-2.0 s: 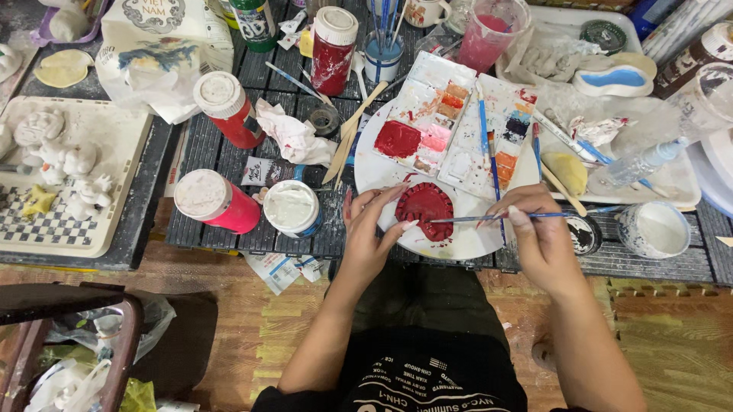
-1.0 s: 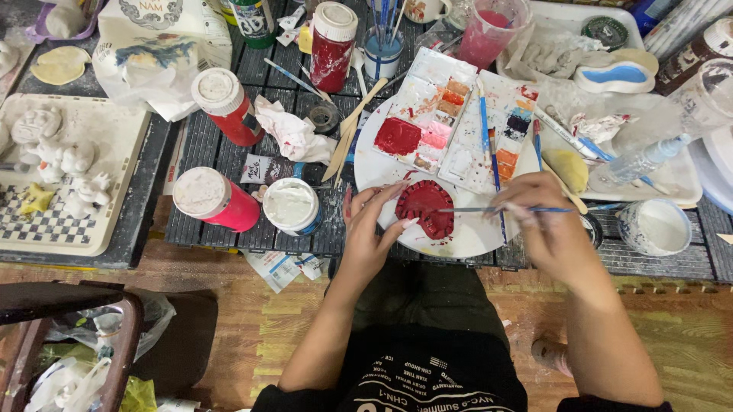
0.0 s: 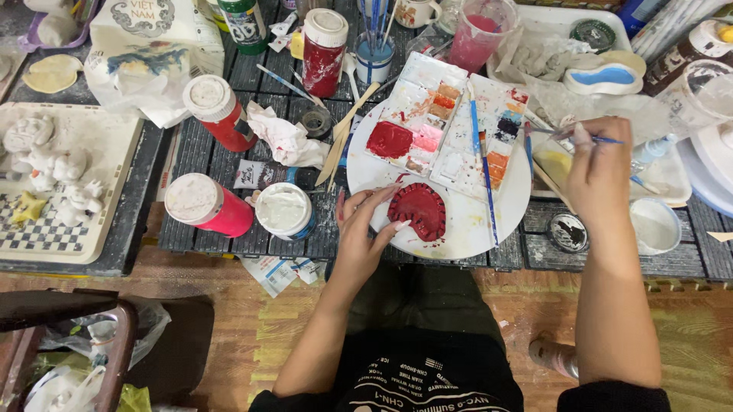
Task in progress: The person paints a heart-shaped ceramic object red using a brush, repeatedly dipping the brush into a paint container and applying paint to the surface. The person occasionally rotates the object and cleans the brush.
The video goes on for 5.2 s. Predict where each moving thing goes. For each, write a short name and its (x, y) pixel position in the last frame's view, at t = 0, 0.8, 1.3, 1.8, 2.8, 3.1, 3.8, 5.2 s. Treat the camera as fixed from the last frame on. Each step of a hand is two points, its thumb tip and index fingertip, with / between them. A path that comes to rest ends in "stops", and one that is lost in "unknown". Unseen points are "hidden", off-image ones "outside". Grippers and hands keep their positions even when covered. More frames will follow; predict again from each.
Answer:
thin blue paintbrush: (573, 135) (497, 226) (496, 226) (493, 231) (510, 268) (501, 273) (514, 245) (511, 250)
right hand: (584, 132)/(586, 137) (510, 221)/(508, 223) (505, 223)/(504, 225) (505, 224)/(504, 225) (525, 269)/(523, 271) (511, 274)/(513, 274) (526, 239)/(524, 238) (532, 250)/(529, 251)

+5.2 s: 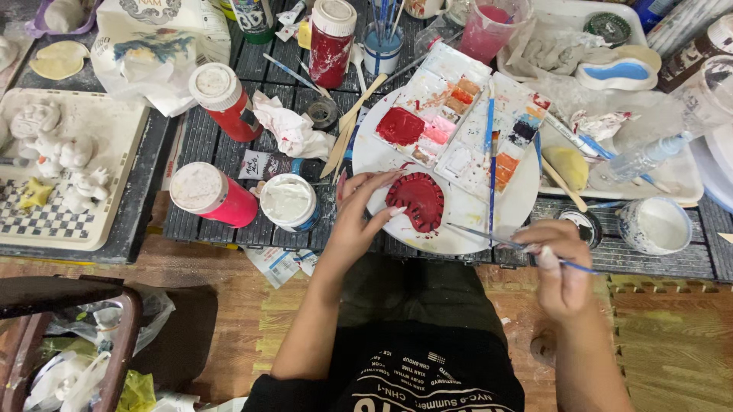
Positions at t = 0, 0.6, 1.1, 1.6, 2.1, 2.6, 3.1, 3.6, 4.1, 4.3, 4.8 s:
thin blue paintbrush: (520, 247) (507, 246) (510, 247) (512, 237) (513, 225) (511, 224) (525, 208) (545, 223) (582, 232) (604, 228) (581, 179)
left hand: (400, 213)/(397, 174) (398, 211)/(394, 172) (398, 211)/(395, 173) (397, 210)/(395, 173) (397, 209)/(394, 173) (395, 208)/(395, 173) (381, 195)/(380, 153) (380, 216)/(363, 163) (340, 201)/(353, 174) (350, 196)/(352, 182) (360, 197)/(354, 188)
right hand: (542, 248)/(538, 249) (523, 247)/(520, 248) (529, 245)/(527, 245) (526, 235)/(525, 234) (533, 226)/(532, 224) (531, 222)/(531, 221) (550, 210)/(550, 210) (572, 226)/(571, 228) (612, 243)/(608, 241) (621, 237)/(613, 238) (584, 202)/(589, 186)

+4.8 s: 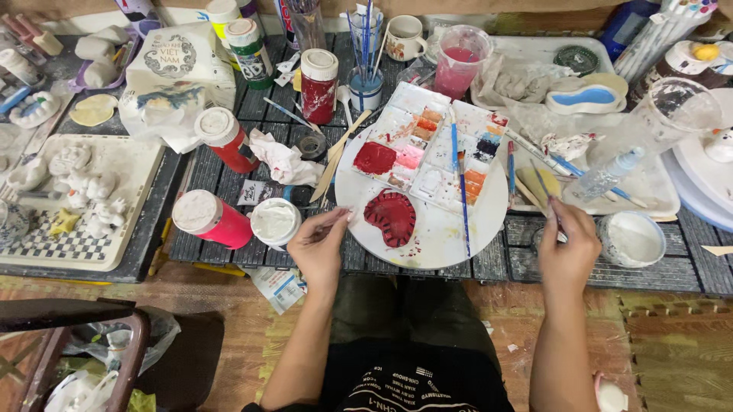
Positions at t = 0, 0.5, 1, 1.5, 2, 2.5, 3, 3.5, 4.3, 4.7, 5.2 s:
left hand: (344, 216)/(338, 208) (343, 204)/(344, 191) (435, 205)/(455, 184) (500, 237)/(494, 175) (522, 246)/(498, 176) (510, 239)/(497, 171) (510, 229)/(512, 172) (480, 203)/(517, 170) (442, 215)/(497, 167) (345, 207)/(364, 174) (346, 229)/(342, 202)
right hand: (552, 213)/(554, 198) (551, 225)/(562, 200) (474, 211)/(479, 190) (546, 200)/(536, 191) (554, 199)/(545, 190) (551, 204)/(542, 191) (566, 195)/(548, 189) (546, 205)/(545, 189) (506, 220)/(515, 196) (511, 232)/(528, 180) (414, 247)/(398, 173)

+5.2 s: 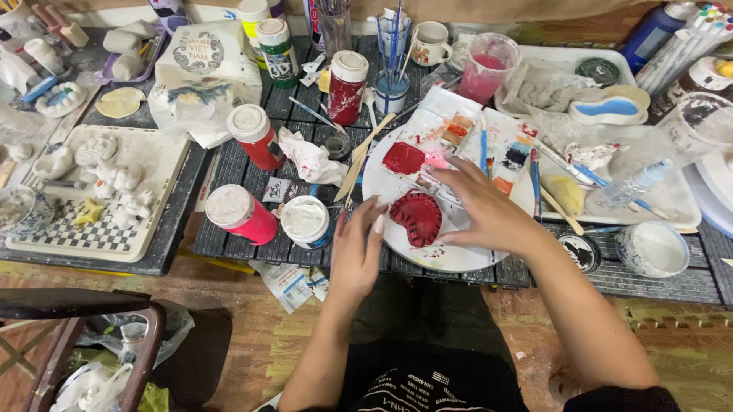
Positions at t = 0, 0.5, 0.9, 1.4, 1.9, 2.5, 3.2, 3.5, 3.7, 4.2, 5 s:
left hand: (377, 224)/(372, 199) (394, 237)/(363, 192) (413, 261)/(368, 194) (400, 248)/(371, 192) (401, 249)/(378, 209) (405, 253)/(390, 206) (406, 267)/(385, 202) (374, 226)/(376, 203) (379, 218)/(380, 210) (378, 182)/(382, 175) (372, 190)/(375, 181)
right hand: (441, 247)/(431, 173) (431, 241)/(417, 173) (438, 256)/(441, 176) (435, 251)/(437, 177) (431, 250)/(442, 178) (436, 263)/(469, 193) (413, 249)/(457, 194) (531, 226)/(539, 212) (565, 234)/(566, 231) (502, 259)/(495, 234) (535, 229)/(548, 211)

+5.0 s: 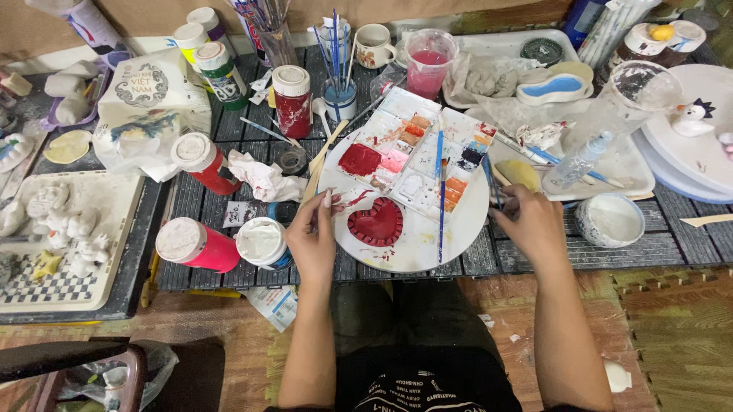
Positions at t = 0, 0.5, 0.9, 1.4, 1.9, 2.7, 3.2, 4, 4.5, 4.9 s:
thin blue paintbrush: (496, 192) (547, 177) (568, 183) (558, 145) (449, 29) outside outside (448, 11) outside (473, 3)
left hand: (324, 202)/(327, 193) (326, 207)/(325, 198) (327, 206)/(327, 194) (313, 194)/(325, 185) (383, 109)/(372, 83) (436, 64)/(408, 11) (440, 61)/(409, 1) (437, 66)/(411, 21) (437, 66)/(411, 19) (375, 65)/(371, 54)
right hand: (494, 214)/(504, 194) (580, 194)/(576, 190) (610, 200)/(599, 200) (587, 125)/(576, 135) (450, 14)/(461, 11) outside outside (445, 3)/outside outside (479, 9)/(486, 1)

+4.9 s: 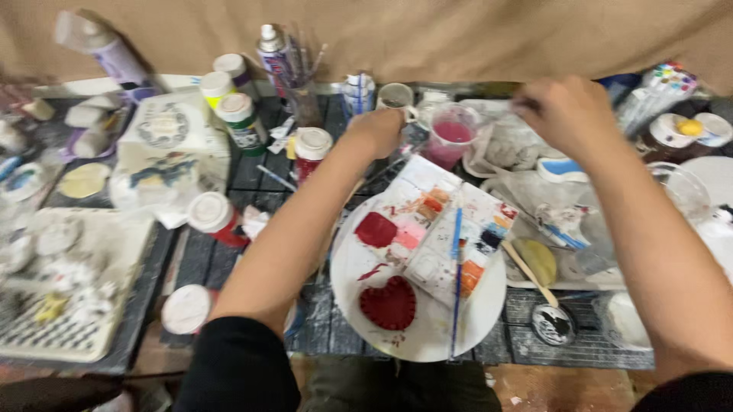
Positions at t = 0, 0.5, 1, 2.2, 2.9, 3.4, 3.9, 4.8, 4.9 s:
thin blue paintbrush: (510, 103) (549, 137) (482, 214) (453, 262) (459, 263) (583, 311) (605, 333) (551, 280) (553, 280)
crumpled paint-stained white tissue: (254, 222) (299, 239) (333, 162) (372, 207) (373, 220) (252, 200) (273, 259) stops
left hand: (400, 138)/(396, 125) (298, 211)/(298, 206) (326, 168)/(316, 134) (371, 215)/(373, 202) (369, 236)/(364, 216) (263, 219)/(246, 205) (319, 298)/(319, 293) (342, 302)/(343, 296) (348, 302)/(346, 297)
right hand: (516, 110)/(523, 102) (584, 146)/(588, 143) (498, 223)/(506, 225) (462, 267)/(450, 267) (470, 258)/(462, 264) (606, 320)/(587, 324) (624, 352)/(616, 346) (546, 278)/(544, 282) (546, 277)/(544, 280)

